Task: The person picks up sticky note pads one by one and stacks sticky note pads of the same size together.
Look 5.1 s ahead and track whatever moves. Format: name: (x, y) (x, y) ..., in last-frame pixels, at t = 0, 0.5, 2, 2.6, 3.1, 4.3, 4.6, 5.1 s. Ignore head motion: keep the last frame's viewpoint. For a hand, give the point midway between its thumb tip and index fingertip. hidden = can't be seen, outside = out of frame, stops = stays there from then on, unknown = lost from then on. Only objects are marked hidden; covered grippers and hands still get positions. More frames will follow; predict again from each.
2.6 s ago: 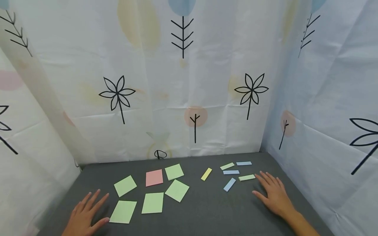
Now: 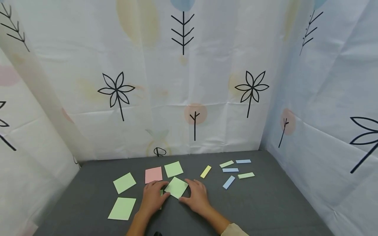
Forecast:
light green square sticky note pad: (177, 187) (177, 187) (185, 190) (185, 191) (185, 190) (185, 191) stops
left hand: (167, 190) (169, 191) (175, 193) (177, 196) (177, 196) (175, 193) (174, 191) (174, 189)
right hand: (181, 191) (181, 190) (189, 197) (190, 198) (189, 196) (191, 189) (192, 193) (192, 200)

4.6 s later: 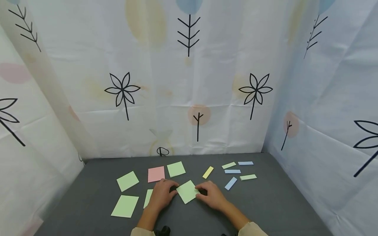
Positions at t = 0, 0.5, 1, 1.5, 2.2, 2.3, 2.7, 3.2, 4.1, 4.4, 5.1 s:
left hand: (176, 190) (177, 188) (176, 190) (178, 196) (178, 195) (178, 195) (178, 195) (179, 198) (179, 198) (179, 197) (179, 193)
right hand: (195, 193) (195, 199) (193, 196) (190, 200) (190, 199) (190, 199) (190, 198) (190, 198) (192, 195) (192, 194) (192, 190)

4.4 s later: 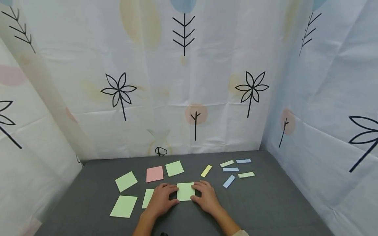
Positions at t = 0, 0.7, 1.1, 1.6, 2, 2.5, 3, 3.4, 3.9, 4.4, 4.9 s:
left hand: (178, 196) (178, 192) (176, 189) (173, 176) (170, 174) (171, 175) (172, 178) (172, 173) (171, 176) stops

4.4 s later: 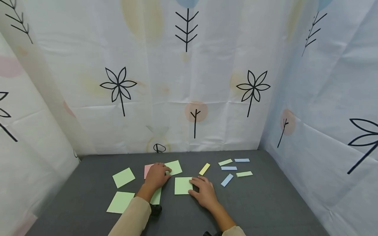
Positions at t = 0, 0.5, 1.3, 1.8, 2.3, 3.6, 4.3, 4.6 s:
light green square sticky note pad: (173, 167) (173, 167) (173, 167) (173, 168) (173, 168) (174, 173) (181, 182) (182, 182)
left hand: (170, 175) (169, 176) (167, 176) (168, 172) (166, 169) (164, 167) (172, 176) (173, 175)

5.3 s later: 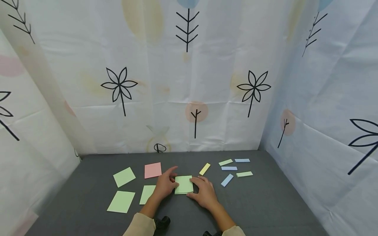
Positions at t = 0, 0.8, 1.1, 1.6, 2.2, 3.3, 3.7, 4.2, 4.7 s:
light green square sticky note pad: (148, 194) (148, 194) (148, 194) (148, 194) (148, 194) (155, 191) (159, 188) (164, 183) (162, 184)
left hand: (176, 177) (177, 179) (177, 179) (176, 179) (166, 186) (155, 196) (159, 193) (163, 186) (162, 187)

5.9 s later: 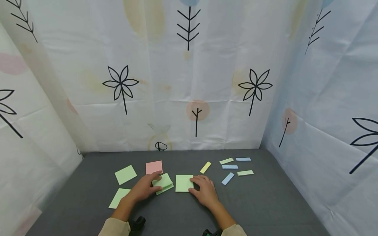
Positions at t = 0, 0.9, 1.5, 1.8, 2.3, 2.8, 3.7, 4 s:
light green square sticky note pad: (162, 184) (162, 184) (162, 184) (162, 184) (161, 181) (174, 184) (181, 182) (183, 182)
left hand: (161, 181) (157, 183) (156, 182) (156, 181) (151, 174) (164, 175) (174, 174) (177, 174)

